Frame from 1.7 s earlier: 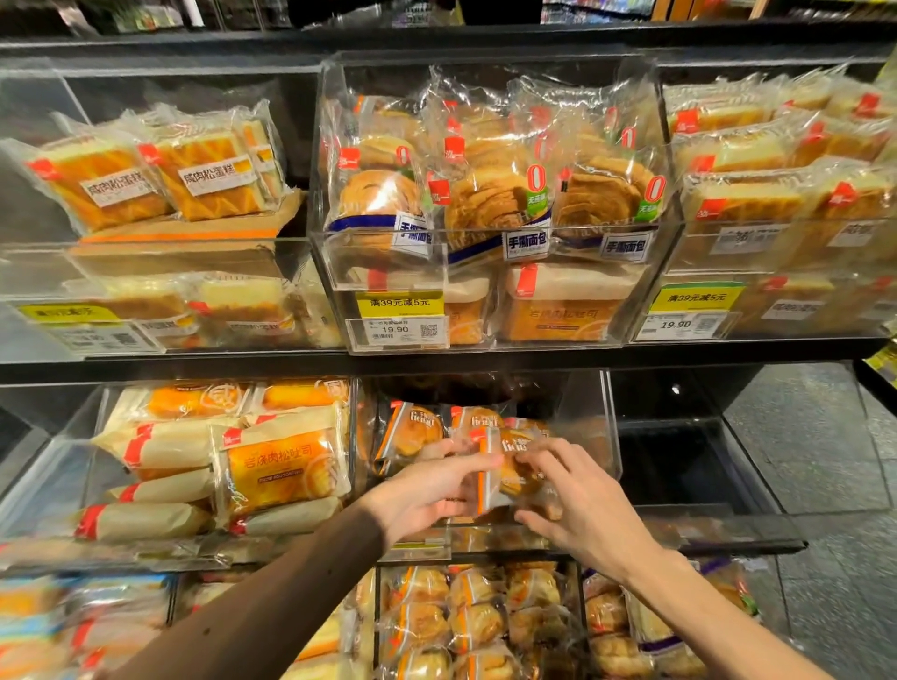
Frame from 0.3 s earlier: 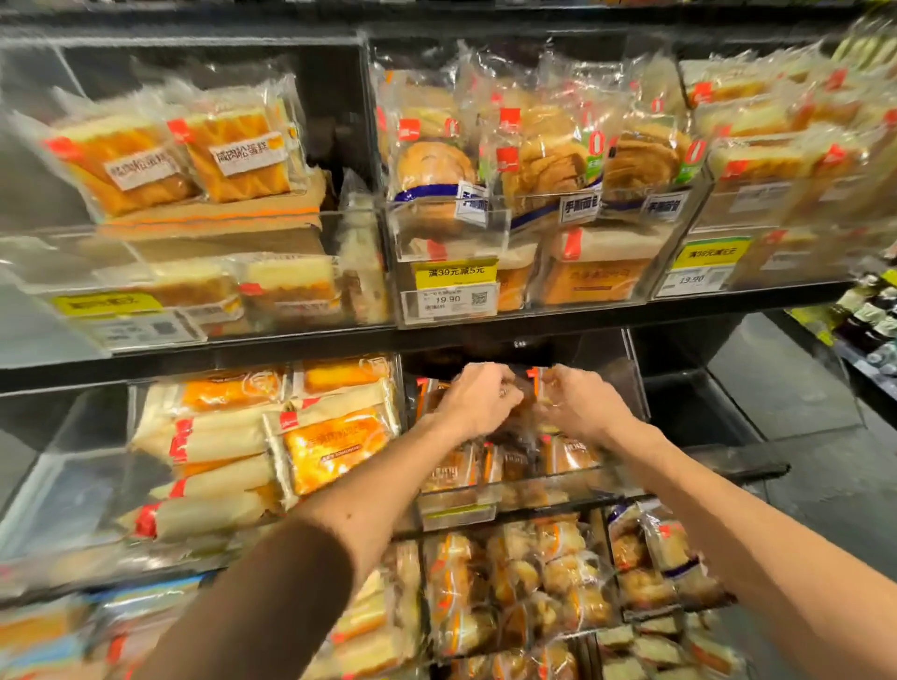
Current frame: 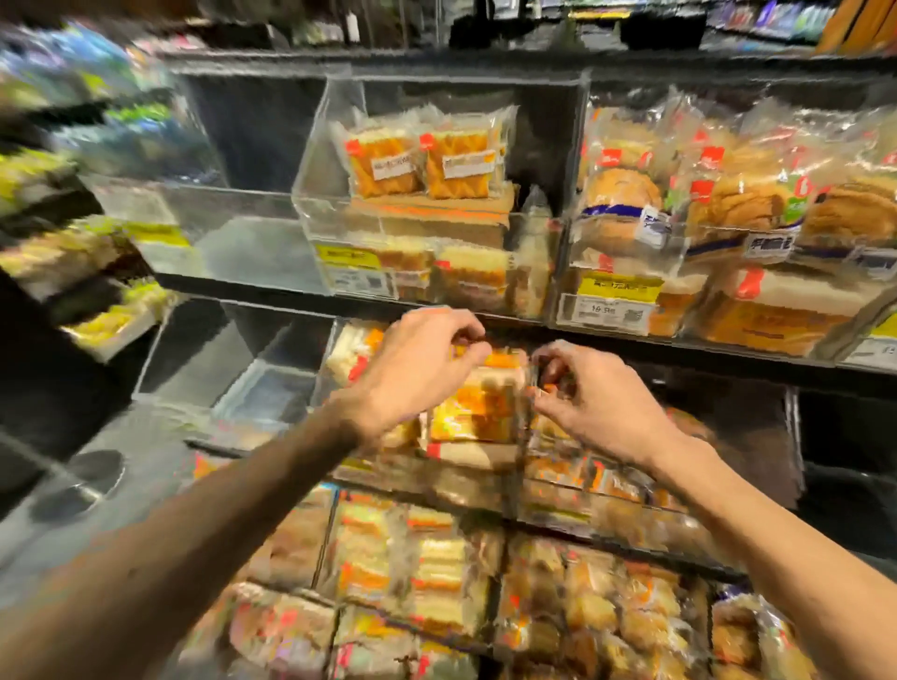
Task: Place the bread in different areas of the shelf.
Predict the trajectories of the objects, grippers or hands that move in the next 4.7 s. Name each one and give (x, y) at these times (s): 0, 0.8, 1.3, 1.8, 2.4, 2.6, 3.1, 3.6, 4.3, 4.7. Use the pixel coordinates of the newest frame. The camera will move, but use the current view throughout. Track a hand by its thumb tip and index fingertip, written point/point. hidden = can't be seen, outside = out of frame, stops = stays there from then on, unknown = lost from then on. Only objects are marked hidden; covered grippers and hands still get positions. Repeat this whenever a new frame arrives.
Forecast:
left hand: (489, 345)/(485, 334) outside outside outside outside outside outside outside outside outside
right hand: (523, 393)/(529, 364) outside outside outside outside outside outside outside outside outside

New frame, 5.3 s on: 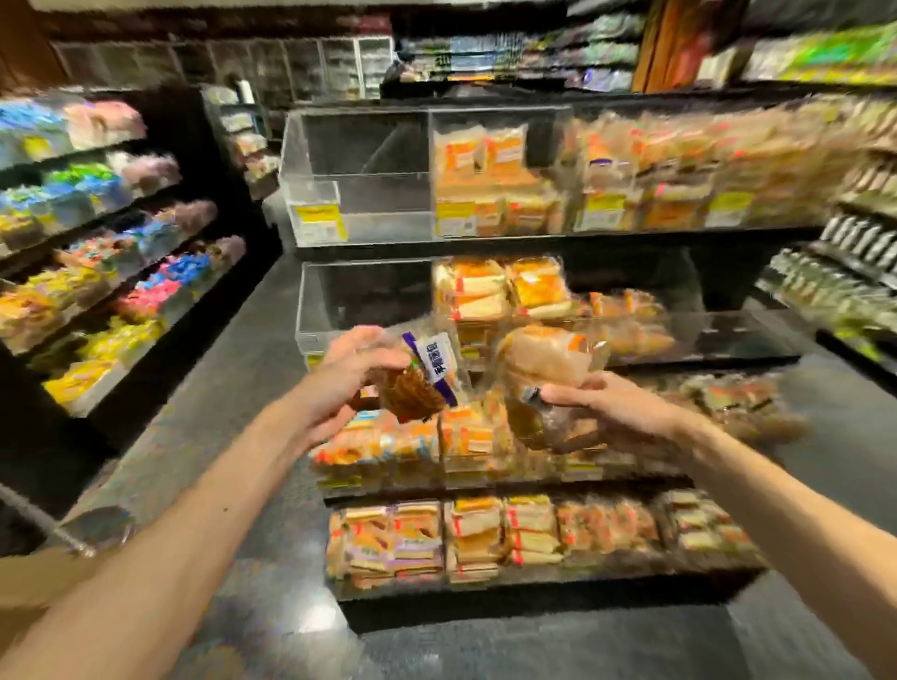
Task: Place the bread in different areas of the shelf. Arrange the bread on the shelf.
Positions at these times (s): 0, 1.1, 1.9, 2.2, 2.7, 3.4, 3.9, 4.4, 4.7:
blue-banded bread packet: (419, 374) (751, 298) (723, 301) (684, 330) (680, 329) hidden hidden hidden hidden
orange-striped bun packet: (547, 359) (851, 236) (865, 213) (849, 219) (832, 227) (817, 250) (805, 246) (810, 223) (757, 235)
orange-striped bun packet: (533, 419) (793, 310) (816, 281) (794, 289) (794, 295) (771, 275) (781, 285) (760, 272) (718, 271)
left hand: (413, 367)/(403, 339) (751, 264)/(755, 294) (744, 296)/(724, 281) (699, 319)/(688, 307) (686, 314)/(681, 307) (763, 286)/(734, 283) (752, 284)/(724, 272) (748, 268)/(719, 257) (698, 280)/(682, 272)
right hand: (545, 396)/(534, 401) (823, 281)/(795, 298) (826, 263)/(801, 271) (800, 272)/(779, 282) (782, 287)/(782, 283) (777, 305)/(779, 281) (790, 289)/(779, 283) (784, 273)/(757, 270) (734, 269)/(717, 274)

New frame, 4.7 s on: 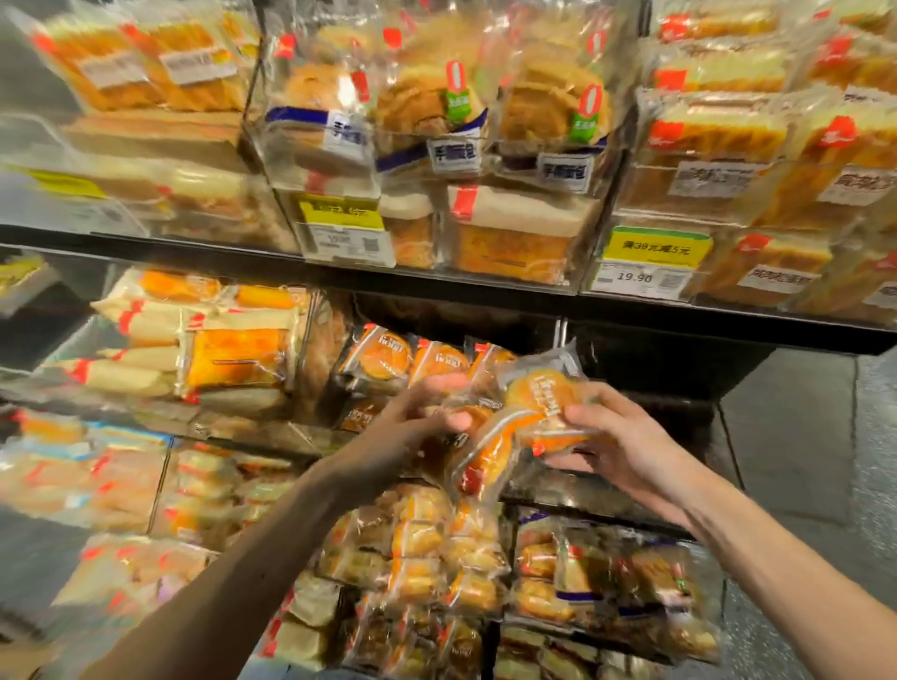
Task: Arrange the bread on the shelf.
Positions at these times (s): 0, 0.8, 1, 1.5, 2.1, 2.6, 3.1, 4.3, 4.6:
orange-striped bun packet: (474, 449) (286, 414) (294, 389) (298, 371) (383, 366) (418, 419) (418, 421) hidden hidden
orange-striped bun packet: (544, 402) (411, 384) (384, 382) hidden hidden hidden hidden hidden hidden
left hand: (472, 424)/(474, 383) (267, 393)/(254, 352) (285, 374)/(271, 329) (280, 342)/(283, 301) (379, 348)/(363, 308) (417, 424)/(415, 389) (408, 425)/(413, 391) outside outside
right hand: (562, 418)/(552, 401) (417, 405)/(434, 362) (387, 395)/(397, 358) (377, 404)/(389, 389) (399, 373)/(424, 365) (433, 437)/(442, 420) (427, 418)/(447, 422) outside outside

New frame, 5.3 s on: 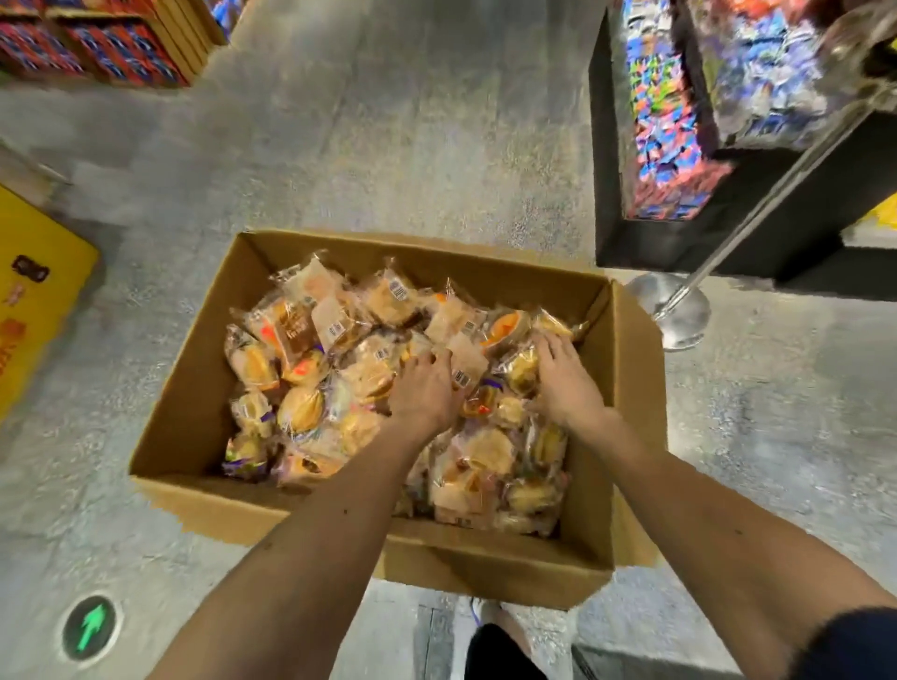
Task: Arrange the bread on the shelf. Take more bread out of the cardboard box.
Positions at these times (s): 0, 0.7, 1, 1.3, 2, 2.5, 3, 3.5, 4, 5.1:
orange-striped bun packet: (467, 360) (467, 360) (455, 375) (441, 375) (360, 409) hidden hidden hidden hidden hidden
orange-striped bun packet: hidden hidden (495, 344) (505, 387) (486, 480) outside hidden hidden hidden hidden
left hand: (466, 385)/(443, 346) (472, 382)/(435, 325) (463, 399)/(442, 355) (449, 408)/(430, 363) (390, 444)/(381, 370) unknown
right hand: (530, 401)/(541, 328) (509, 393)/(505, 302) (510, 412)/(507, 342) (492, 402)/(508, 337) (451, 459)/(483, 445) unknown

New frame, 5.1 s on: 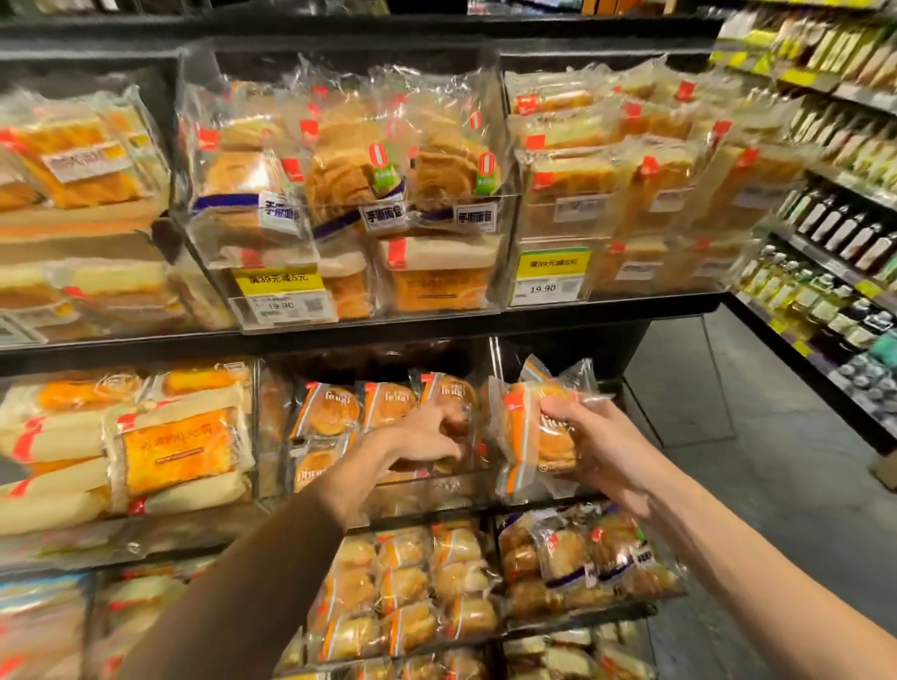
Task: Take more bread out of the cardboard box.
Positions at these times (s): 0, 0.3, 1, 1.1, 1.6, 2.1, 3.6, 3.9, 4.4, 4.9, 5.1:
orange-striped bun packet: (537, 439) (530, 432) (426, 448) (411, 451) (339, 400) (331, 401) (310, 393) hidden hidden hidden hidden
orange-striped bun packet: (558, 388) (548, 381) (433, 393) (415, 400) (404, 422) (402, 419) (393, 392) (361, 395) hidden hidden hidden
left hand: (457, 460)/(460, 418) (440, 454)/(453, 402) (442, 493)/(426, 403) (426, 489)/(408, 405) (343, 423)/(339, 374) (302, 423)/(326, 366) (387, 410)/(381, 368) (328, 385)/(332, 375) outside unknown
right hand: (537, 405)/(541, 399) (528, 403)/(537, 394) (410, 408)/(426, 405) (421, 387)/(392, 415) (434, 392)/(423, 402) (430, 384)/(424, 399) (416, 397)/(420, 378) (361, 393)/(372, 369) outside unknown

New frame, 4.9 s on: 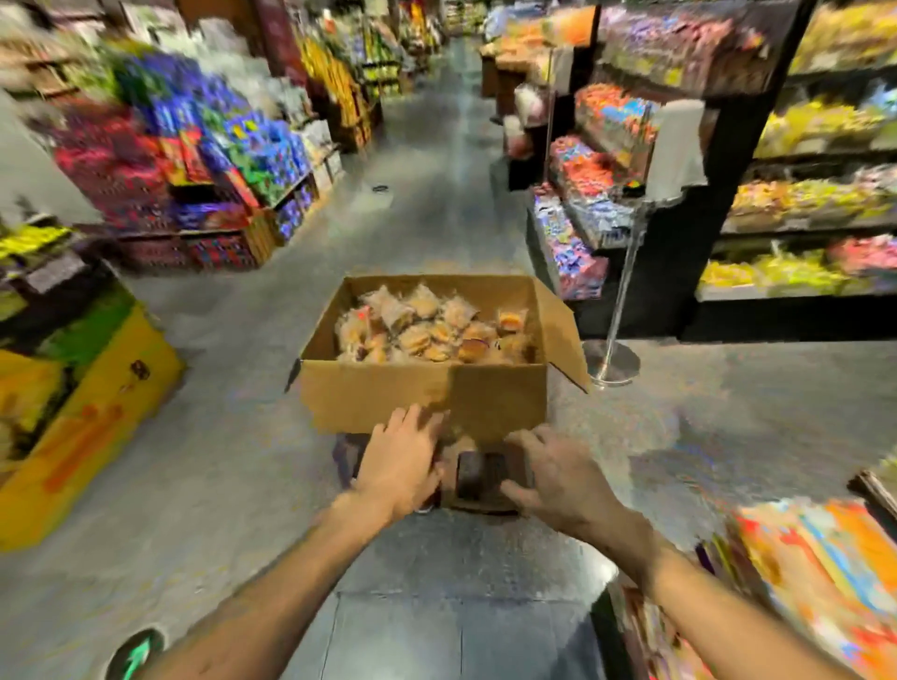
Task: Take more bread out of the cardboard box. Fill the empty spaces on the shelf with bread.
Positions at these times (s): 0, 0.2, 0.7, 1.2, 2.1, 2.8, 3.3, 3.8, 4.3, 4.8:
blue-banded bread packet: hidden hidden hidden hidden hidden (408, 315) (413, 256) (500, 248) (829, 449) hidden
orange-striped bun packet: hidden hidden hidden hidden (428, 379) (418, 339) (429, 281) (494, 285) (737, 530) hidden
clear-wrapped bun packets: hidden hidden hidden (464, 375) (469, 376) (468, 320) (469, 274) (515, 291) (806, 655) hidden
left hand: (449, 455)/(444, 408) (421, 398)/(419, 375) (412, 346)/(409, 344) (429, 385)/(442, 356) (416, 388)/(428, 367) (414, 324)/(400, 316) (414, 263)/(405, 262) (493, 254)/(504, 251) (800, 494)/(808, 428) unknown
right hand: (500, 483)/(505, 441) (453, 412)/(464, 385) (456, 348)/(462, 345) (461, 385)/(465, 363) (468, 377)/(462, 370) (470, 314)/(469, 322) (472, 268)/(459, 278) (527, 261)/(507, 281) (856, 668)/(784, 564) unknown

